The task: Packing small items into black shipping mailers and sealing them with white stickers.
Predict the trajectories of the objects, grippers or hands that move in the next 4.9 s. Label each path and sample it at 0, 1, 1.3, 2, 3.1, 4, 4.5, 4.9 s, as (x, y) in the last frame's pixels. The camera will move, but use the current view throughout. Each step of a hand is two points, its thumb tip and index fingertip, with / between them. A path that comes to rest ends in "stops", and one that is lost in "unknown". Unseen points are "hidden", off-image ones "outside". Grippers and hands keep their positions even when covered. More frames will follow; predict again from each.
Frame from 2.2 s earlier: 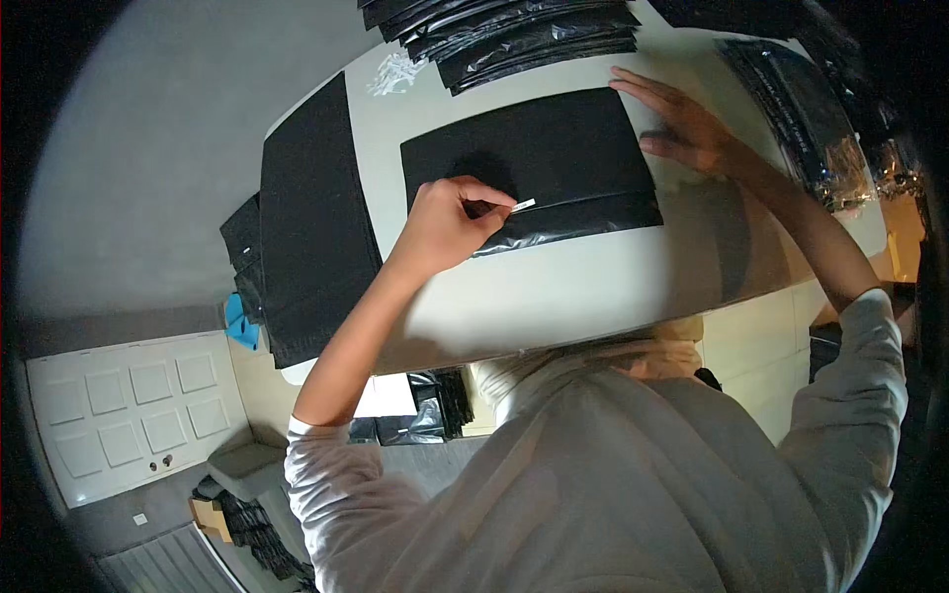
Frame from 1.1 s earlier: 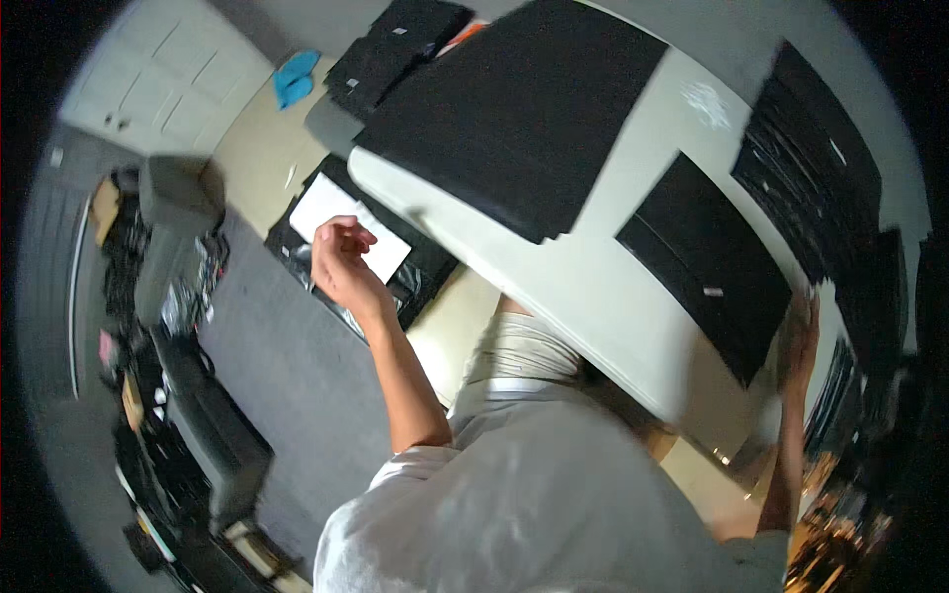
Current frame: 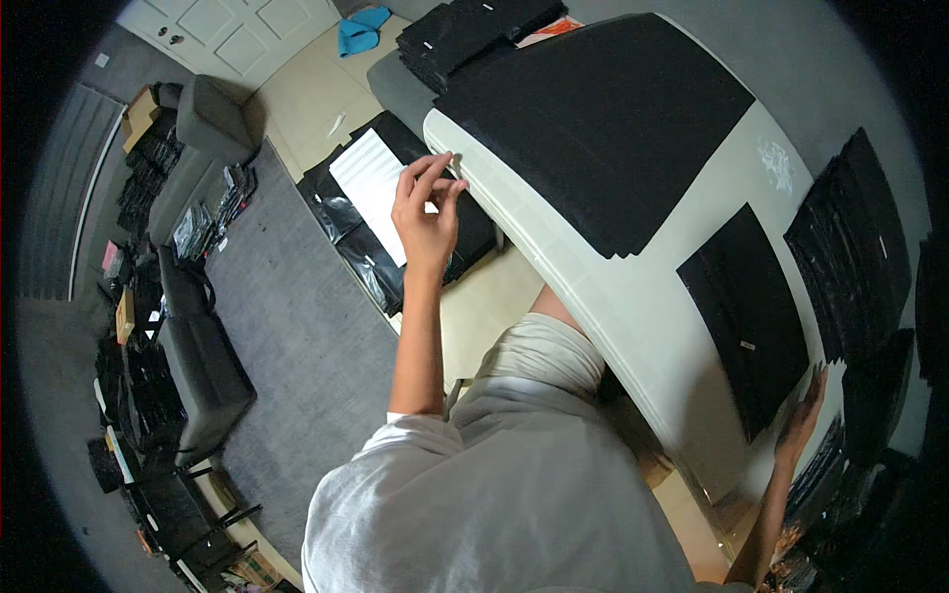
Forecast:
piece of clear tape: hidden hidden (676, 353) hidden (773, 302) (766, 337) (754, 337) (745, 332)
left hand: (457, 182)/(447, 155) (505, 173)/(507, 190) (636, 363)/(658, 371) (656, 360)/(675, 367) (731, 327)/(742, 325) (758, 326)/(755, 314) (745, 333)/(738, 326) (733, 335)/(730, 312)
right hand: (799, 400)/(822, 373) (808, 401)/(819, 384) (686, 446)/(659, 434) (757, 423)/(749, 415) (738, 349)/(765, 317) (769, 351)/(765, 344) (764, 337)/(763, 352) (754, 337)/(757, 349)

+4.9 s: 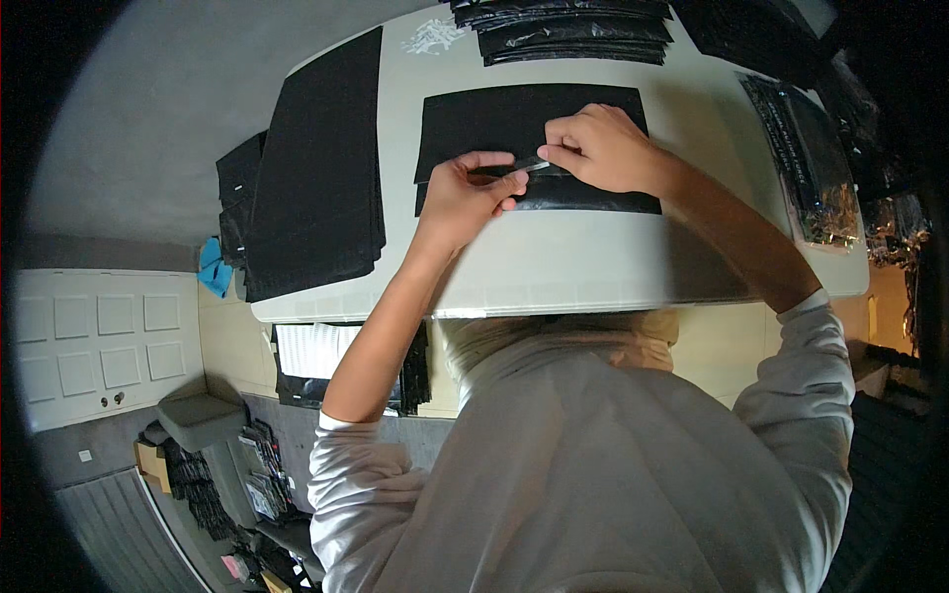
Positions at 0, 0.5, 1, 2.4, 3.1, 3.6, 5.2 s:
folded black mailer: (535, 144) (535, 144) (535, 144) (535, 144) (535, 144) (535, 144) (623, 175)
left hand: (523, 178)/(511, 166) (519, 176)/(496, 157) (521, 179)/(497, 159) (521, 181)/(500, 163) (486, 169)/(483, 156) (499, 209)/(498, 185) (617, 194)/(603, 178)
right hand: (544, 153)/(566, 152) (541, 156)/(564, 156) (545, 160)/(564, 158) (548, 166)/(562, 161) (556, 161)/(560, 150) (578, 238)/(559, 186) (650, 181)/(621, 184)

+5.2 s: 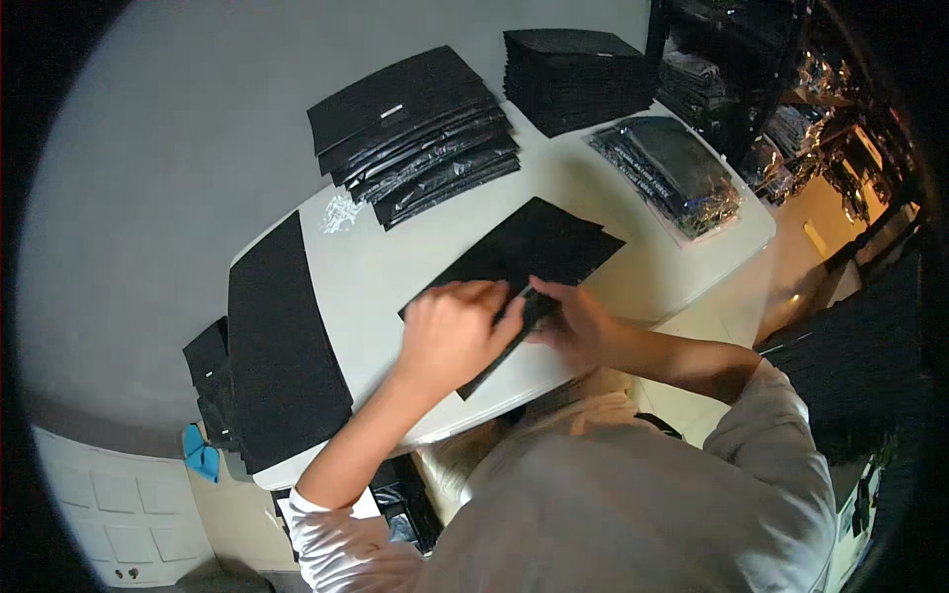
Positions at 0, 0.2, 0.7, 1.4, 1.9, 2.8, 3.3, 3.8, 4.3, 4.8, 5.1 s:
folded black mailer: (512, 282) (540, 256) (466, 25) (393, 90) (382, 98) stops
small white label: hidden (559, 251) (485, 13) (404, 86) (389, 98) (385, 106) stops
left hand: (505, 303)/(492, 294) (388, 341)/(363, 294) (384, 345)/(364, 292) (388, 295)/(378, 286) (387, 296)/(374, 284) (385, 335)/(374, 297) (376, 343)/(357, 304) (392, 287)/(382, 282) (389, 332)/(371, 292) (309, 388)/(293, 367) (308, 381)/(302, 371)
right hand: (534, 276)/(515, 289) (568, 253)/(555, 251) (496, 5)/(468, 4) (400, 81)/(392, 114) (387, 90)/(383, 128) (600, 116)/(578, 129) (660, 180)/(676, 149) (661, 179)/(670, 140) (699, 137)/(713, 118) (690, 141)/(691, 124) (698, 138)/(700, 122)

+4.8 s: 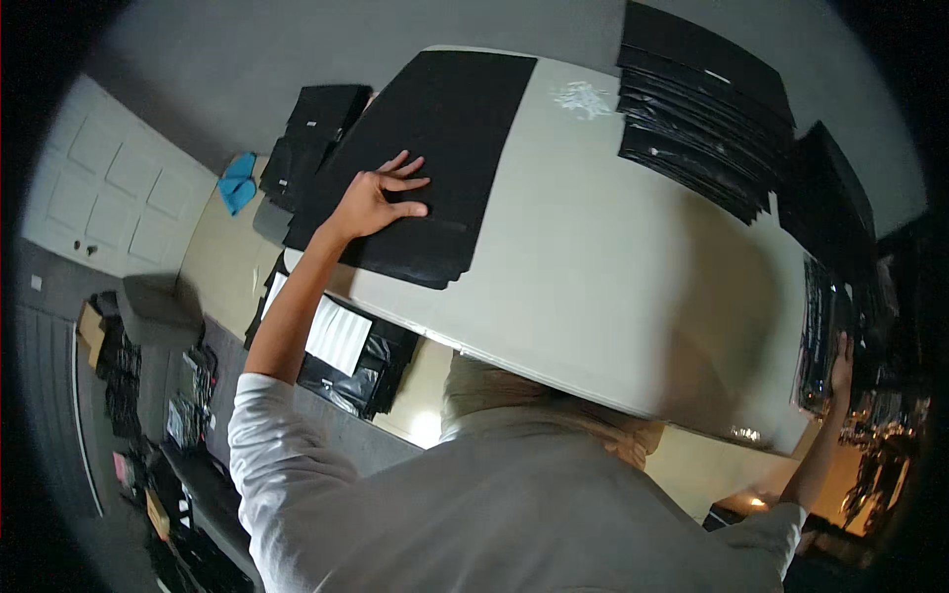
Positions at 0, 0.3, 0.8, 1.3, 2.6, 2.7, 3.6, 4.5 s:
large flat black mailer: (430, 160) (430, 160) (430, 160) (430, 160) (430, 160) (422, 155) (419, 146) (617, 209)
left hand: (424, 212)/(422, 180) (428, 205)/(429, 192) (431, 196)/(434, 187) (467, 209)/(453, 189) (434, 207)/(480, 173) (433, 206)/(485, 177) (446, 179)/(456, 169) (666, 145)/(669, 115)
right hand: (836, 336)/(846, 325) (842, 342)/(851, 332) (863, 348)/(867, 346) (842, 344)/(849, 344) (840, 330)/(847, 332) (841, 330)/(848, 331) (831, 319)/(861, 307) (773, 149)/(764, 137)

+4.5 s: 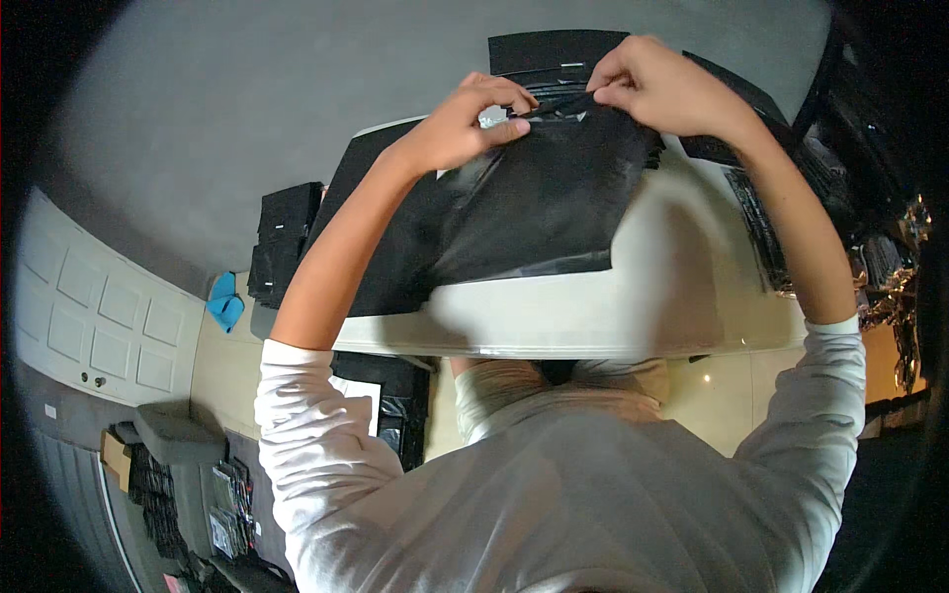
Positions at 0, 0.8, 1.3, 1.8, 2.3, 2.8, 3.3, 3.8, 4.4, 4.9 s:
large flat black mailer: (526, 200) (648, 144) (560, 120) (514, 89) (515, 238) (515, 247) (542, 251) stops
dark garment in clear plastic bag: (771, 225) (771, 225) (771, 225) (771, 225) (771, 225) (771, 225) (775, 231) (756, 238) (764, 235) (713, 257)
left hand: (527, 134)/(524, 112) (517, 111)/(511, 101) (384, 84)/(374, 75) (254, 143)/(266, 118) (343, 296)/(367, 274) (347, 305)/(371, 285) (360, 305)/(383, 275) (420, 273)/(416, 254) (430, 257)/(427, 235) (485, 275)/(482, 248)
right hand: (602, 91)/(597, 87) (761, 12)/(754, 1) (709, 42)/(703, 32) (737, 98)/(732, 79) (659, 313)/(657, 300) (647, 325)/(652, 318) (786, 226)/(798, 216) (782, 234)/(793, 237) (788, 223)/(793, 227) (730, 229)/(745, 223)

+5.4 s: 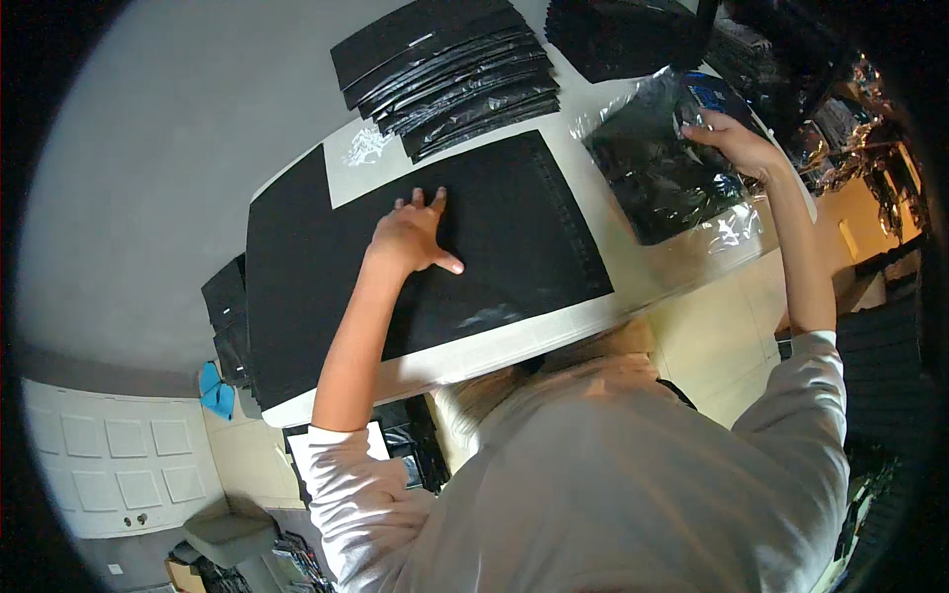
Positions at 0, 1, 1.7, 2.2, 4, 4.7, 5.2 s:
large flat black mailer: (460, 255) (460, 255) (460, 255) (460, 255) (402, 274) (403, 271) (423, 260)
dark garment in clear plastic bag: (663, 160) (622, 160) (586, 189) (573, 203) hidden hidden hidden
left hand: (454, 276)/(438, 186) (452, 275)/(428, 188) (457, 273)/(429, 188) (457, 274)/(430, 190) (637, 287)/(634, 268) (573, 328)/(567, 296) (571, 309)/(561, 292)
right hand: (683, 129)/(667, 120) (653, 135)/(653, 114) (609, 172)/(627, 134) (615, 222)/(585, 156) (542, 205)/(527, 182) (550, 195)/(535, 167) (529, 127)/(533, 117)

